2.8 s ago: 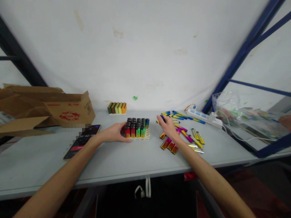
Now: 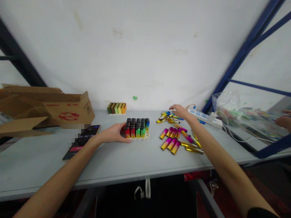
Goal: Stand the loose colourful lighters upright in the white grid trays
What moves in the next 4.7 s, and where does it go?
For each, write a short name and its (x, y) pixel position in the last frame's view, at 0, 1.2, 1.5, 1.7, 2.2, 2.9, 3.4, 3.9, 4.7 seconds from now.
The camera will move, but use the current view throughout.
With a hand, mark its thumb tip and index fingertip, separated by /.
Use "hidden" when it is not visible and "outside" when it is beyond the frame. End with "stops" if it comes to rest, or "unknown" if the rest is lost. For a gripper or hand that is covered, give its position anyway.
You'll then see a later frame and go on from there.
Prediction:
blue and yellow lighter: (166, 113) (167, 115) (160, 125) (159, 125) (154, 130) stops
blue and yellow lighter: hidden hidden hidden hidden (169, 115) (157, 118) (158, 122) (156, 120) (149, 127)
right hand: (174, 111)/(170, 110) (171, 117)/(169, 115) (166, 124)/(164, 124) (164, 124)/(165, 125) (167, 118)/(167, 115) (154, 116)/(153, 116) (155, 115)/(158, 124) (156, 115)/(151, 117) (147, 126)/(150, 127)

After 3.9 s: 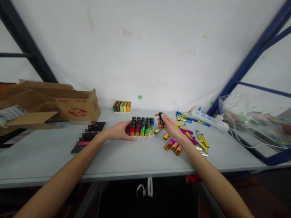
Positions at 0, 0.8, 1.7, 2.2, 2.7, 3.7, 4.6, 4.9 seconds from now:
blue and yellow lighter: (158, 130) (158, 130) (158, 130) (158, 129) (159, 127) (165, 120) (167, 122) (163, 124)
blue and yellow lighter: (161, 120) (154, 126) stops
right hand: (162, 114)/(156, 117) (152, 125)/(154, 126) (171, 120)/(169, 120) (162, 130)/(159, 127) (161, 128)/(161, 125) (160, 118)/(161, 119) (161, 121)/(165, 126) unknown

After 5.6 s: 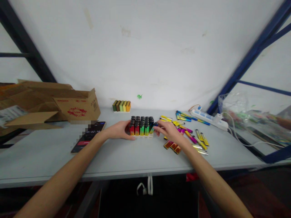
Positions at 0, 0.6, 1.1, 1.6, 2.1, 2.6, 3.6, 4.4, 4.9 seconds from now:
blue and yellow lighter: (186, 115) (186, 115) (187, 115) (186, 115) (172, 112) (164, 119) (161, 125) (152, 129) (152, 128)
right hand: (153, 128)/(157, 131) (152, 132)/(154, 133) (188, 118)/(186, 118) (185, 118)/(186, 118) (173, 108)/(172, 109) (164, 113)/(162, 122) (159, 123)/(159, 121) (150, 133)/(155, 130) (148, 138)/(150, 121)

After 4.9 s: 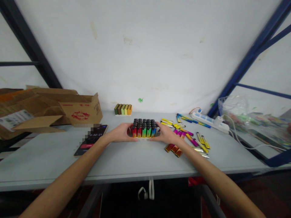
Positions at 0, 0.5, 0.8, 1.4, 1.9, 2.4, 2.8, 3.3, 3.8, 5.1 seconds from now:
white grid tray of rainbow lighters: (144, 134) (146, 121) (146, 117) stops
white grid tray: hidden (143, 135) (143, 135) (143, 135) (145, 135) (151, 135) stops
blue and yellow lighter: (154, 131) (155, 117) stops
blue and yellow lighter: hidden hidden hidden (185, 118) (186, 118) (175, 111) (157, 119) (158, 126) (153, 127) (145, 127)
left hand: (139, 141)/(137, 131) (140, 126)/(136, 119) (142, 122)/(138, 117) (139, 131)/(136, 122) (139, 142)/(140, 130) (146, 144)/(144, 132) (145, 145)/(143, 132) (143, 146)/(141, 133) (144, 145)/(142, 133) (146, 144)/(142, 134)
right hand: (149, 141)/(151, 124) (151, 126)/(152, 113) (150, 122)/(150, 112) (184, 113)/(184, 113) (189, 118)/(188, 120) (175, 106)/(174, 108) (154, 120)/(153, 120) (156, 121)/(158, 129) (153, 121)/(148, 127) (148, 127)/(147, 121)

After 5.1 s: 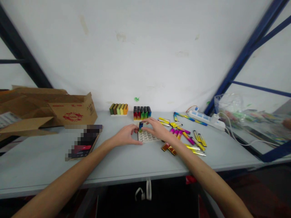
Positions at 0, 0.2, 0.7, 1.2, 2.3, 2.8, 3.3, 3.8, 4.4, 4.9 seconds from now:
blue and yellow lighter: (176, 117) (174, 116) (172, 113) (157, 118) (143, 129) (140, 129) stops
blue and yellow lighter: (179, 114) (179, 114) (179, 114) (179, 114) (179, 114) (179, 114) (176, 114) (174, 113) (154, 113) (155, 122)
right hand: (144, 126)/(143, 121) (165, 113)/(166, 112) (169, 114)/(170, 115) (151, 116)/(157, 123) (143, 126)/(144, 126) (140, 129)/(142, 129) (166, 112)/(166, 113) (174, 114)/(174, 114) (152, 112)/(153, 111) (150, 120)/(154, 127)

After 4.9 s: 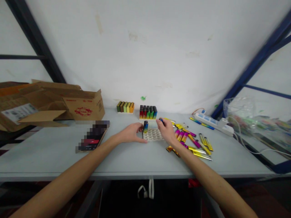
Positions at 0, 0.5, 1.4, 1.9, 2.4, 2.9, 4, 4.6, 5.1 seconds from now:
blue and yellow lighter: (162, 122) (156, 124) (146, 128) (146, 129) (146, 129) (146, 129) (146, 129) (146, 129) hidden
blue and yellow lighter: (195, 121) (195, 121) (195, 121) (195, 121) (195, 119) (179, 113) (162, 125) (152, 129) (145, 133)

